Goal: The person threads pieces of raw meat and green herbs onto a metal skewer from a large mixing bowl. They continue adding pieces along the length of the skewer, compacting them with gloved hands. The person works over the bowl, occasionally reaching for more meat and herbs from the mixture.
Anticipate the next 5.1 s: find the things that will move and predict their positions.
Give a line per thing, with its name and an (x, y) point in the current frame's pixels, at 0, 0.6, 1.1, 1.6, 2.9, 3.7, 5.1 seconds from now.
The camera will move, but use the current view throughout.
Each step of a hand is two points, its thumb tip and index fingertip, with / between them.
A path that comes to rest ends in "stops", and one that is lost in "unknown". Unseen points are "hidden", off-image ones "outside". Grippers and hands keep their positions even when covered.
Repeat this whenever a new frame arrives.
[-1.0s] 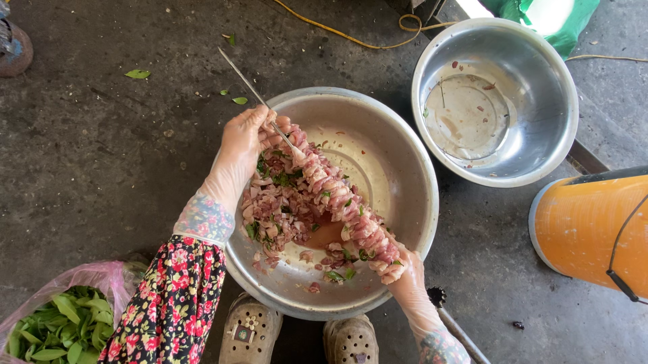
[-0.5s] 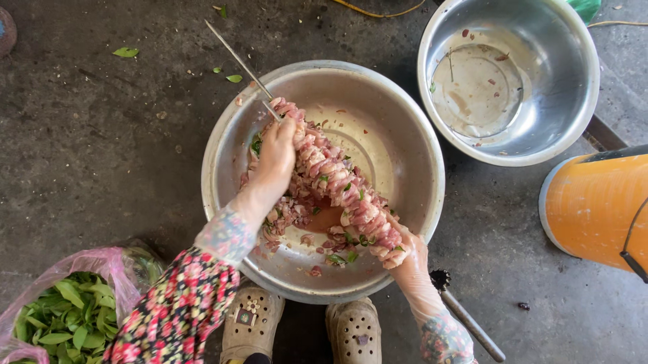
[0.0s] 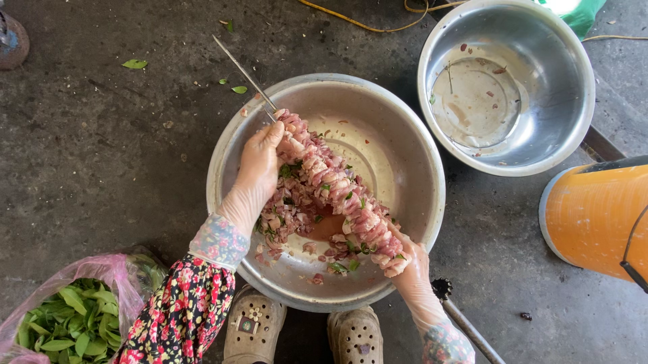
left hand: (280, 121)/(296, 129) (264, 197)/(267, 198) (259, 194)/(261, 194) (273, 204)/(271, 199) (266, 107)/(270, 99) (307, 157)/(312, 133) (264, 129)/(272, 126)
right hand: (382, 254)/(387, 220) (378, 254)/(387, 221) (383, 251)/(387, 221) (381, 250)/(388, 219) (378, 254)/(389, 219) (383, 247)/(388, 233) (385, 253)/(388, 233)

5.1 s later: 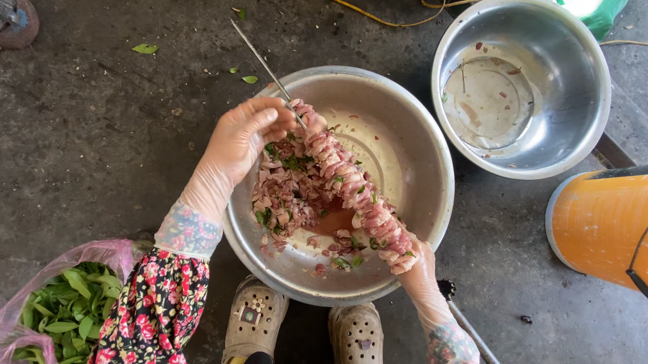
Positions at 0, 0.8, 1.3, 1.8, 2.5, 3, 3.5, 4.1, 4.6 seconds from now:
left hand: (274, 119)/(282, 116) (279, 182)/(281, 170) (276, 92)/(279, 86) (297, 114)/(306, 106) (318, 226)/(318, 222) (287, 186)/(289, 176) (279, 165)/(284, 157) (282, 97)/(285, 73) (303, 132)/(315, 119)

